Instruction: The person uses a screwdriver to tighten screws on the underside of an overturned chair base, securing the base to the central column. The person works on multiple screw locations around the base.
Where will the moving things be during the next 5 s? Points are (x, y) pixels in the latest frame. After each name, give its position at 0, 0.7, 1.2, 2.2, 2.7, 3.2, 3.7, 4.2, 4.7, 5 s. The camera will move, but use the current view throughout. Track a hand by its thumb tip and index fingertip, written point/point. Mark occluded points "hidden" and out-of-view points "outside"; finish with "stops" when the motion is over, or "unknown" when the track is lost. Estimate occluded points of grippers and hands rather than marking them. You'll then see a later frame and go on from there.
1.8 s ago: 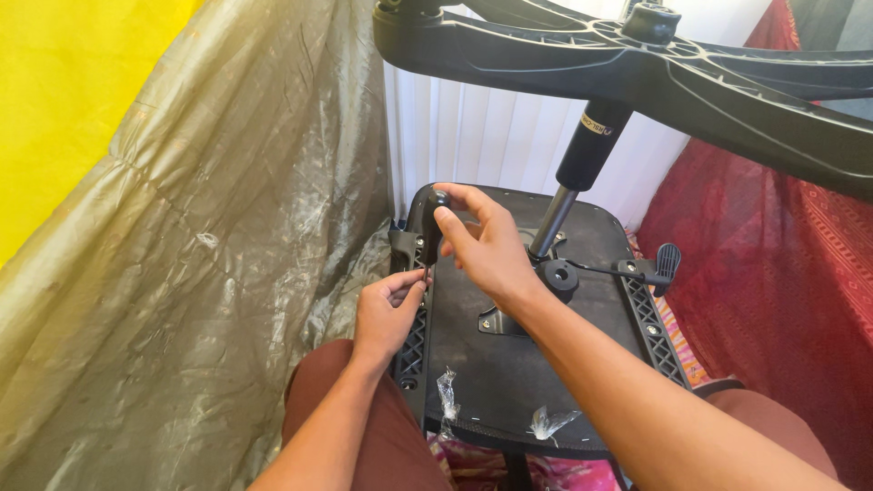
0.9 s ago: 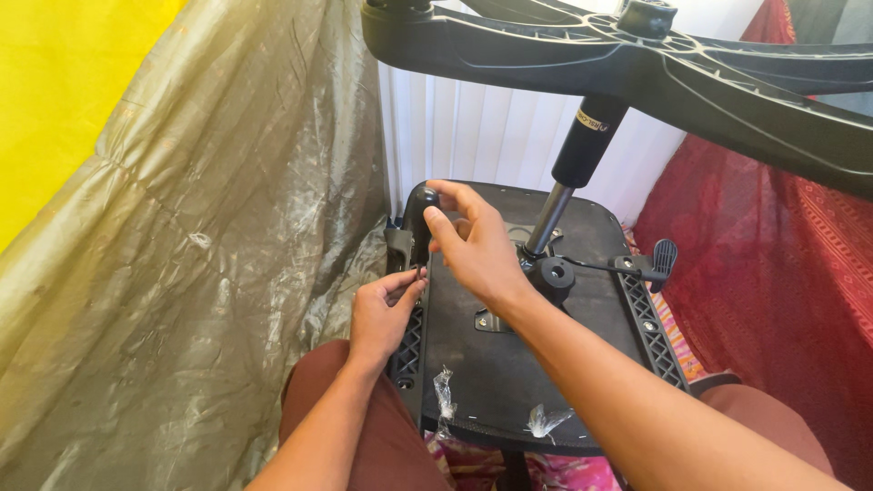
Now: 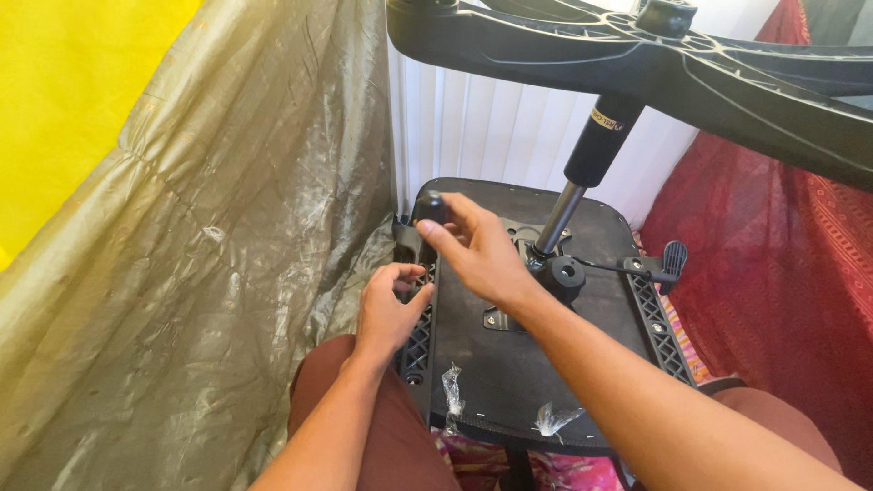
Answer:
black-handled screwdriver: (428, 232) (472, 242) (488, 256) (513, 315) (485, 351) (483, 340) (440, 295) (502, 308) (529, 345) (509, 339)
black plastic lattice armrest: (419, 327) (423, 309) (422, 309) (407, 304) (417, 307) (423, 313) (426, 321) (424, 312) (425, 313) (428, 318)
left hand: (428, 289)/(419, 278) (412, 296)/(405, 292) (440, 327)/(396, 296) (433, 310)/(398, 294) (444, 319)/(410, 293) (444, 312)/(424, 292) (442, 320)/(417, 288) (440, 316)/(414, 295) (442, 311)/(416, 296) (449, 316)/(420, 306)
right hand: (423, 227)/(422, 208) (469, 222)/(478, 212) (502, 226)/(518, 229) (477, 263)/(492, 271) (442, 301)/(447, 314) (431, 298)/(447, 293) (424, 303)/(435, 290) (489, 322)/(508, 307) (484, 326)/(490, 316) (461, 291)/(474, 301)

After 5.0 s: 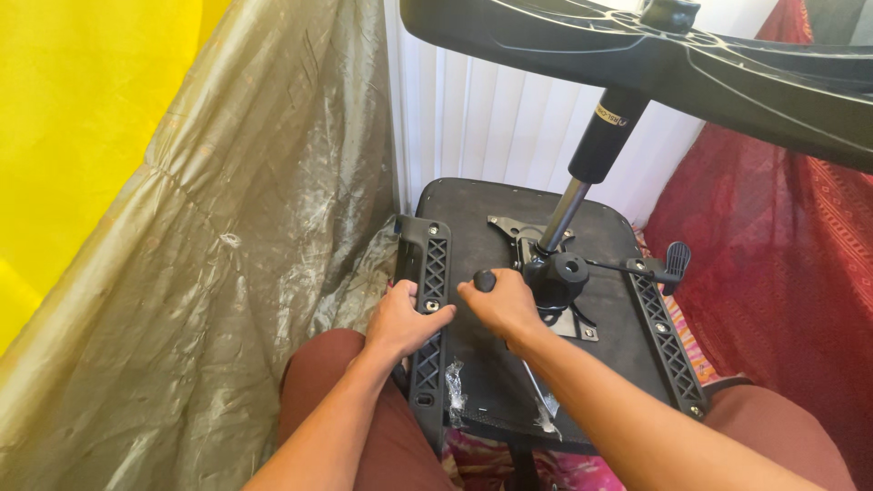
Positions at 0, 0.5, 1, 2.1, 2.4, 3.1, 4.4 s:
black-handled screwdriver: (511, 334) (502, 310) (483, 296) (508, 301) (546, 325) (587, 347) (447, 213)
black plastic lattice armrest: (431, 314) (444, 329) (447, 330) (435, 336) (429, 341) (428, 343) (444, 340)
left hand: (451, 313)/(422, 303) (463, 332)/(427, 312) (465, 336)/(431, 310) (413, 265)/(417, 264) (397, 260)/(422, 264) (400, 263)/(421, 267) (420, 267)/(418, 260)
right hand: (463, 287)/(476, 298) (462, 249)/(464, 267) (449, 232)/(457, 248) (450, 250)/(463, 274) (482, 315)/(495, 319) (532, 337)/(524, 316) (433, 190)/(466, 188)

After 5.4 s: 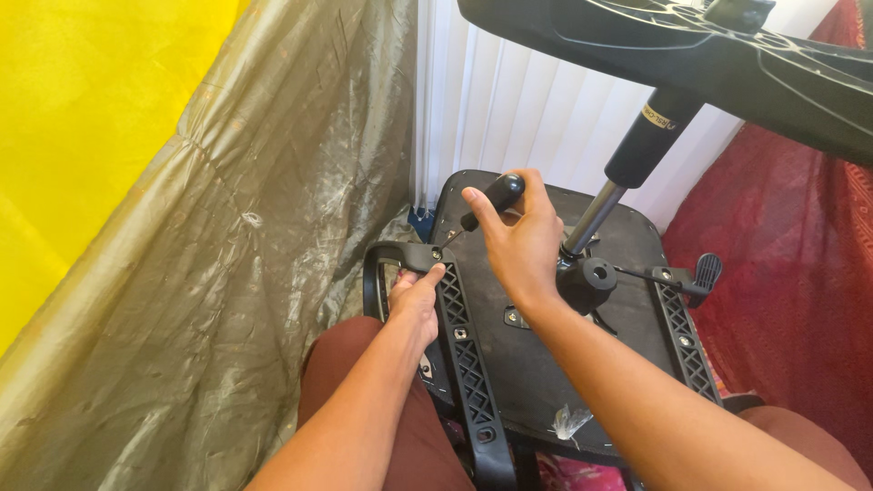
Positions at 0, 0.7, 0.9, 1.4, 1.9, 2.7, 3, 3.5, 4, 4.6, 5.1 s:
right hand: (468, 187)/(501, 188) (468, 182)/(499, 186) (467, 182)/(499, 182) (471, 177)/(502, 184) (500, 178)/(508, 175) (511, 214)/(491, 206) (492, 184)/(515, 187) (483, 216)/(489, 196) (487, 198)/(494, 203) (491, 181)/(505, 200) (491, 184)/(505, 196)

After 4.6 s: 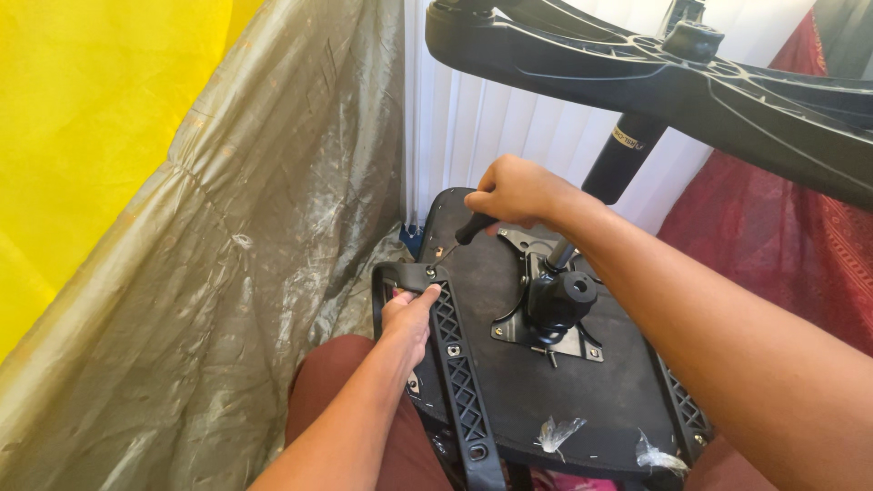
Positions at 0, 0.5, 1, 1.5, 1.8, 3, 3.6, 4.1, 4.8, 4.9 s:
black-handled screwdriver: (471, 229) (472, 218) (451, 260) (438, 265) (426, 273) (424, 263) (424, 265) (421, 269) (427, 263) (425, 263)
left hand: (435, 287)/(437, 287) (435, 288)/(434, 285) (438, 287)/(435, 285) (444, 288)/(441, 285) (443, 289)/(443, 288) (446, 287)/(443, 274) (446, 281)/(445, 270) (446, 286)/(444, 272) (449, 285)/(451, 275) (450, 286)/(451, 275)
right hand: (474, 201)/(488, 219) (475, 203)/(490, 214) (447, 281)/(457, 284) (438, 276)/(438, 267) (441, 281)/(438, 268) (441, 278)/(441, 262) (436, 276)/(439, 263) (441, 279)/(438, 264) (443, 275)/(441, 260) (445, 274)/(444, 259)

